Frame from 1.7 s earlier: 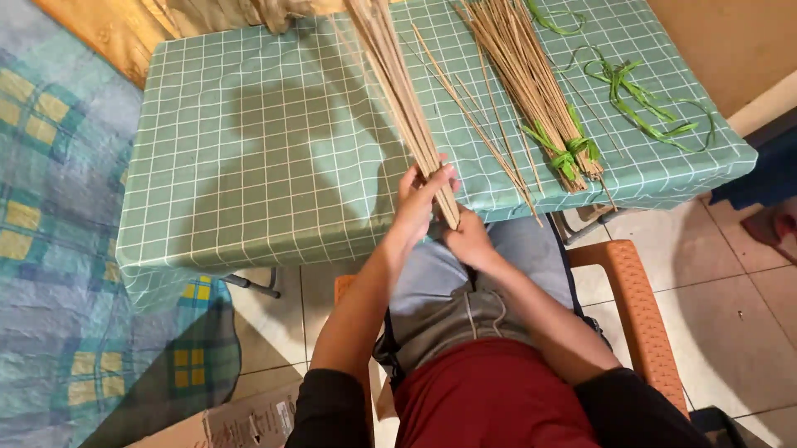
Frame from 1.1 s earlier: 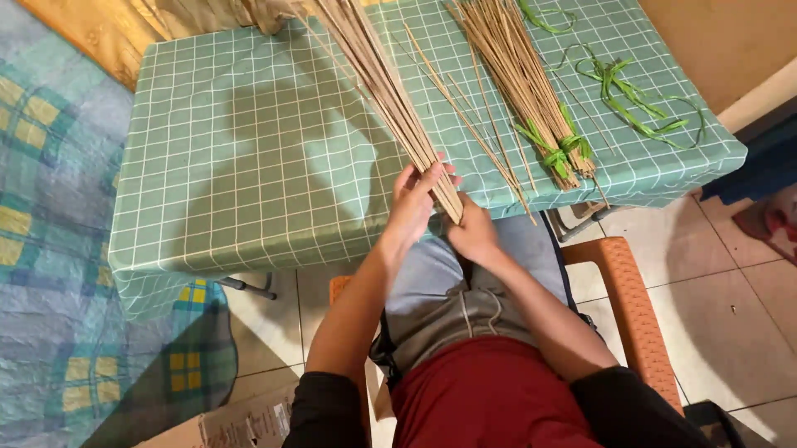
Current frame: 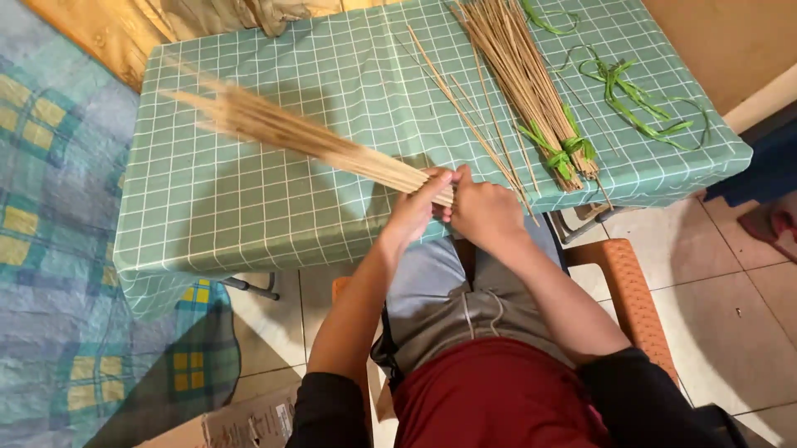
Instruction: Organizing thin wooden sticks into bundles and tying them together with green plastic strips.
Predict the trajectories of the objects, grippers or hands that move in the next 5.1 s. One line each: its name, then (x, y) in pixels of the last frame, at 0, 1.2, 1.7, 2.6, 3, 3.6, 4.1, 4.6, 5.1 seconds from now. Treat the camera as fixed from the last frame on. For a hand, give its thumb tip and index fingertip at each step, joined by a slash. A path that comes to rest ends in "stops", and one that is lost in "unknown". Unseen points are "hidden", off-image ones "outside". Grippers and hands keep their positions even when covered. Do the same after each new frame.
bundle of thin wooden sticks: (318, 143) (393, 121) (375, 120) (373, 114) (358, 115) (307, 142) (321, 131) (314, 139) (316, 137)
thin wooden stick: (491, 109) (491, 109) (491, 109) (412, 134) hidden hidden hidden hidden hidden
few long wooden sticks: (470, 121) (470, 121) (470, 121) (470, 121) (470, 121) (470, 121) (470, 121) (470, 121) (459, 98)
left hand: (452, 174)/(458, 173) (383, 149)/(419, 161) (367, 155)/(411, 157) (381, 150)/(415, 153) (408, 148)/(410, 171) (367, 148)/(372, 179) (400, 160)/(395, 190) (389, 159)/(385, 185) (391, 156)/(386, 184)
right hand: (461, 207)/(464, 181) (417, 232)/(428, 217) (513, 189)/(526, 181) (457, 217)/(453, 219) (431, 233)/(432, 227) (526, 205)/(485, 202) (484, 192)/(455, 197) (508, 176)/(518, 171) (524, 157)/(530, 156)

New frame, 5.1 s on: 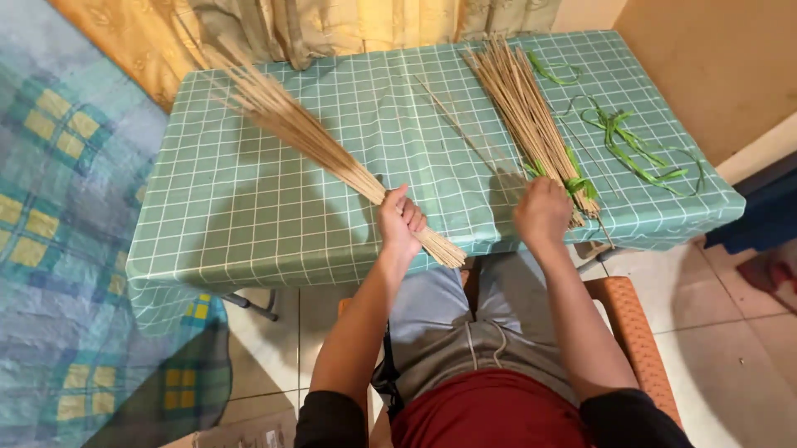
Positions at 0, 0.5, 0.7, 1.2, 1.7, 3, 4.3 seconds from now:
bundle of thin wooden sticks: (336, 162) (353, 159) (356, 153) (355, 149) (340, 163) (331, 159) (331, 180)
few long wooden sticks: (471, 134) (478, 111) (407, 155) hidden hidden hidden hidden
thin wooden stick: hidden (431, 140) (431, 140) (431, 140) (442, 153) hidden hidden
left hand: (404, 183)/(398, 209) (392, 174)/(404, 197) (394, 178)/(409, 189) (410, 173)/(412, 193) (377, 172)/(394, 195) (380, 171)/(395, 192) (375, 174)/(383, 200)
right hand: (528, 191)/(534, 191) (510, 189)/(506, 187) (467, 221)/(461, 219) (438, 237)/(436, 232) (456, 231)/(459, 223) (444, 247)/(433, 238) (486, 206)/(465, 213)

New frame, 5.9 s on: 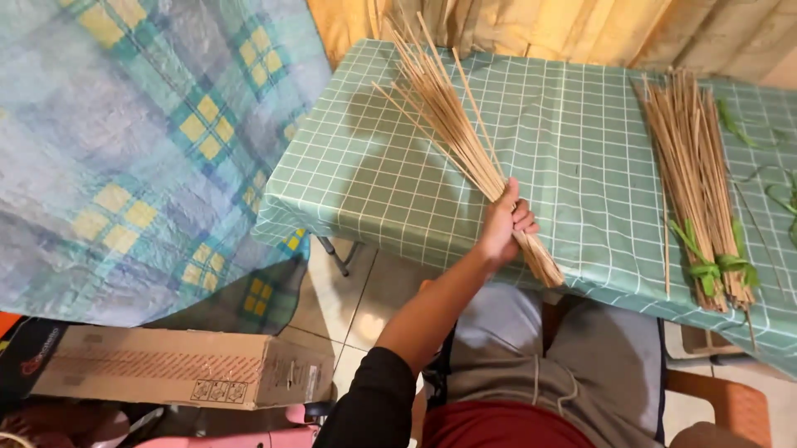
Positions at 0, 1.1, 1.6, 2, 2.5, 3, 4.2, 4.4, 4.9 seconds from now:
bundle of thin wooden sticks: (473, 159) (472, 157) (497, 147) (503, 149) (540, 149) (496, 147) (489, 149) (486, 150) (467, 161)
short thin wooden stick: (666, 255) (666, 255) (666, 255) (666, 255) (666, 255) (666, 255) (523, 251) hidden hidden
left hand: (509, 174)/(513, 212) (525, 184)/(514, 208) (561, 209)/(542, 233) (558, 206)/(539, 231) (563, 210)/(550, 196) (514, 179)/(527, 200) (518, 183)/(532, 195) (525, 184)/(524, 206) (506, 176)/(504, 212)

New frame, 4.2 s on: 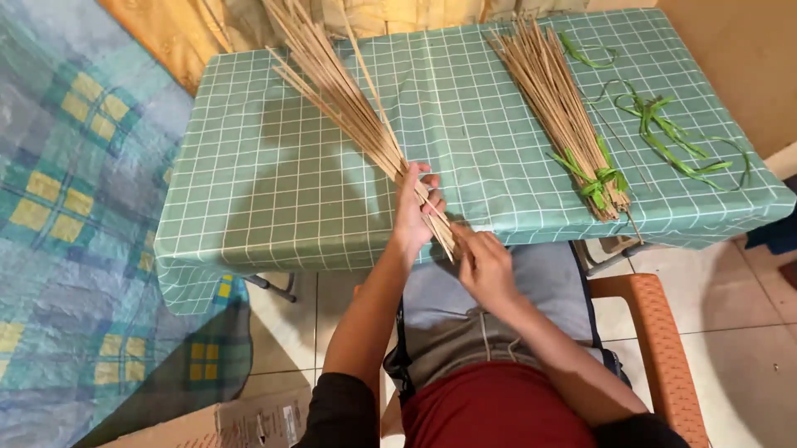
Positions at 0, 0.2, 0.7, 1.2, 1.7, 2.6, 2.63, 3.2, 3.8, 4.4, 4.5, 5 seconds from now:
bundle of thin wooden sticks: (371, 137) (369, 139) (353, 156) (369, 140) (360, 145) (356, 150) (357, 152) (335, 180) (341, 181) (364, 184) (364, 183) (331, 181)
green plastic strip: (673, 139) (673, 139) (673, 139) (673, 139) (673, 139) (673, 139) (673, 139) (673, 139) (649, 45) (496, 124) (490, 138) (478, 181)
left hand: (410, 162)/(427, 169) (417, 161)/(424, 181) (395, 159)/(406, 194) (443, 174)/(438, 205) (442, 186)/(436, 209) (455, 182)/(467, 189) (456, 182)/(468, 190) (430, 183)/(441, 194) (439, 174)/(463, 181) (447, 188)/(463, 200) (447, 192)/(462, 206) (407, 185)/(423, 195)
right hand: (466, 242)/(451, 230) (461, 238)/(447, 233) (514, 215)/(482, 224) (502, 205)/(469, 213) (488, 212)/(466, 220) (478, 231)/(484, 226) (481, 230)/(486, 224) (604, 109)/(605, 77) (681, 36)/(670, 42) (492, 206)/(486, 201) (496, 213)/(489, 208) (593, 169)/(582, 168)

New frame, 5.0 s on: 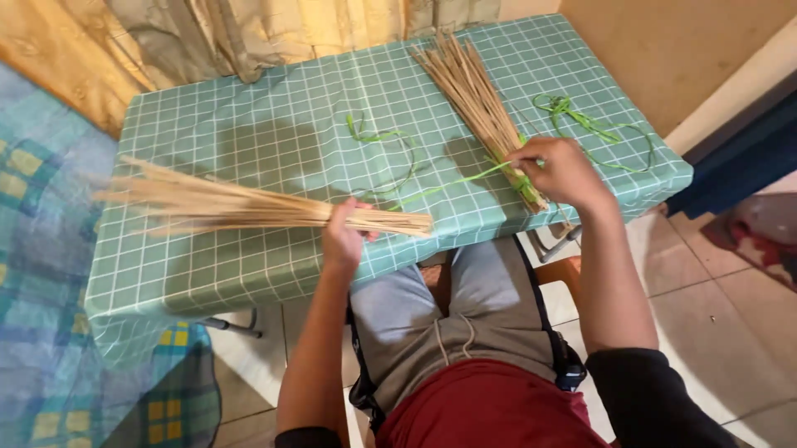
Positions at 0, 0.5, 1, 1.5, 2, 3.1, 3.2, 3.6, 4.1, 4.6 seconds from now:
bundle of thin wooden sticks: (274, 209) (287, 208) (295, 208) (268, 204) (317, 185) (257, 186) (260, 186) (337, 202) (304, 219) (281, 228)
green plastic strip: (417, 189) (416, 200) (416, 264) (409, 234) (434, 227) (427, 192) (426, 201) (437, 264) (413, 243) (397, 241)
left hand: (352, 202)/(369, 209) (368, 208)/(387, 206) (378, 192)/(401, 190) (355, 169)/(378, 175) (419, 204)/(426, 207) (404, 172)/(413, 179) (401, 180)/(409, 186) (426, 231)/(423, 236) (391, 221)/(388, 225) (374, 222)/(376, 225)
right hand: (517, 165)/(507, 165) (540, 134)/(524, 120) (434, 217)/(430, 200) (437, 260)/(423, 248) (468, 156)/(457, 161) (441, 217)/(438, 231) (464, 190)/(458, 210) (449, 250)/(440, 249) (436, 280)/(435, 281) (463, 271)/(437, 262)

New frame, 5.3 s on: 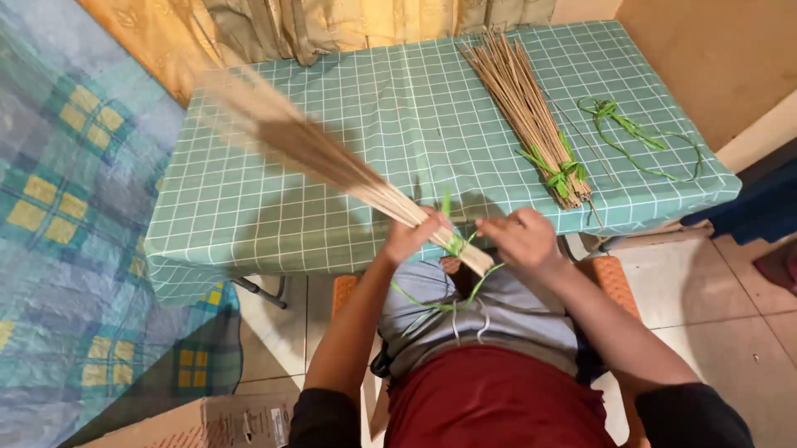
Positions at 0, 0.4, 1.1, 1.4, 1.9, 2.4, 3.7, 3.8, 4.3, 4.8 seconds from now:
bundle of thin wooden sticks: (349, 174) (311, 172) (342, 166) (306, 203) (340, 180) (324, 168) (315, 182) (317, 182) (313, 179) (298, 175)
green plastic strip: (456, 245) (452, 188) (441, 207) (427, 170) (439, 185) (444, 191) (433, 189) stops
left hand: (443, 218)/(444, 225) (431, 167)/(433, 172) (422, 184)/(421, 188) (401, 163)/(405, 164) (410, 171)/(414, 172) (428, 178)/(428, 179) (417, 180)/(420, 173) (419, 180)/(423, 174) (426, 180)/(422, 168) (443, 192)/(434, 186)
right hand: (498, 235)/(481, 225) (461, 215)/(454, 208) (479, 176)/(475, 171) (444, 209)/(427, 191) (449, 180)/(439, 170) (449, 185)/(456, 170) (443, 177)/(453, 159) (445, 175)/(463, 158) (442, 177)/(448, 172) (438, 189)/(446, 168)

